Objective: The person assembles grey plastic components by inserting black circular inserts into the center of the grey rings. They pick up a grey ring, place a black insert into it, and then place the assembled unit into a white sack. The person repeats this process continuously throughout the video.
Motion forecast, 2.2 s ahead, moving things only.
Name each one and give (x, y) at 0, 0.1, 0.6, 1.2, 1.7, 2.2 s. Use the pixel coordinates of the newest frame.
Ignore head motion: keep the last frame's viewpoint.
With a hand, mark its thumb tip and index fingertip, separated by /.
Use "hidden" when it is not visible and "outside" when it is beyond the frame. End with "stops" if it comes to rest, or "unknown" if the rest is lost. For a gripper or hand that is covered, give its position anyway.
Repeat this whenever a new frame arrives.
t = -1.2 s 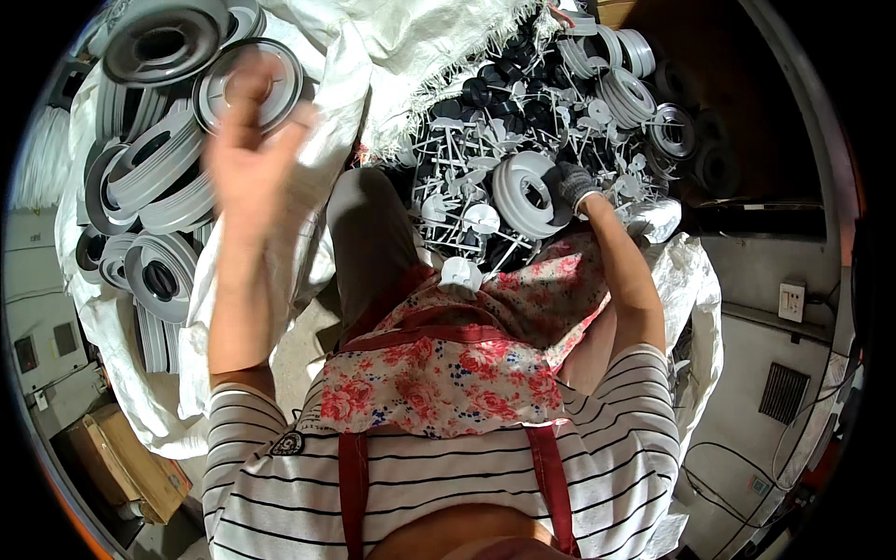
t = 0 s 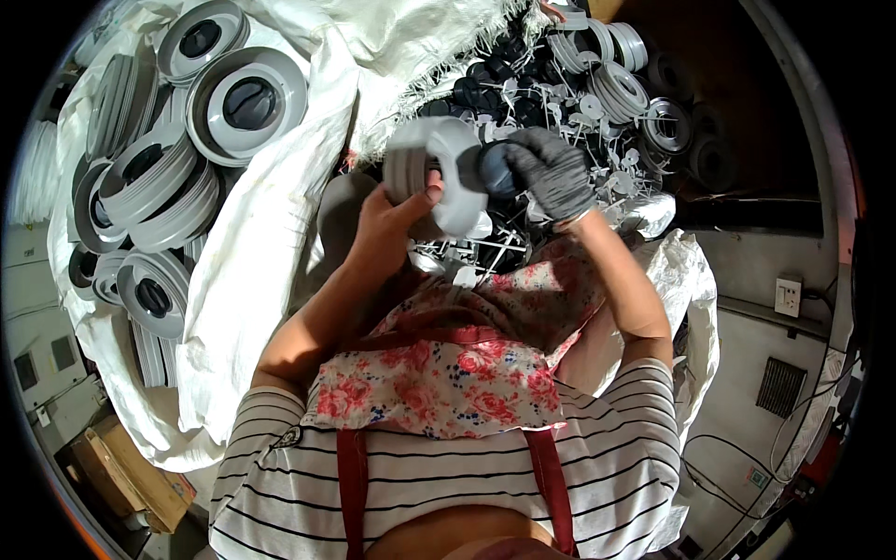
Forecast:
grey plastic ring: (435, 175) (448, 190) (436, 226) (412, 189) (142, 47) hidden
black circular insert: (497, 169) (465, 192) (445, 235) (436, 202) (134, 55) hidden
left hand: (434, 190)/(434, 180) (431, 194)/(445, 191) (423, 218)/(433, 227) (430, 226)/(420, 213) (172, 59)/(85, 79) (436, 148)/(436, 103)
right hand: (512, 149)/(510, 137) (468, 183)/(471, 161) (461, 252)/(429, 219) (431, 240)/(445, 184) (557, 106)/(587, 89) (599, 105)/(618, 97)

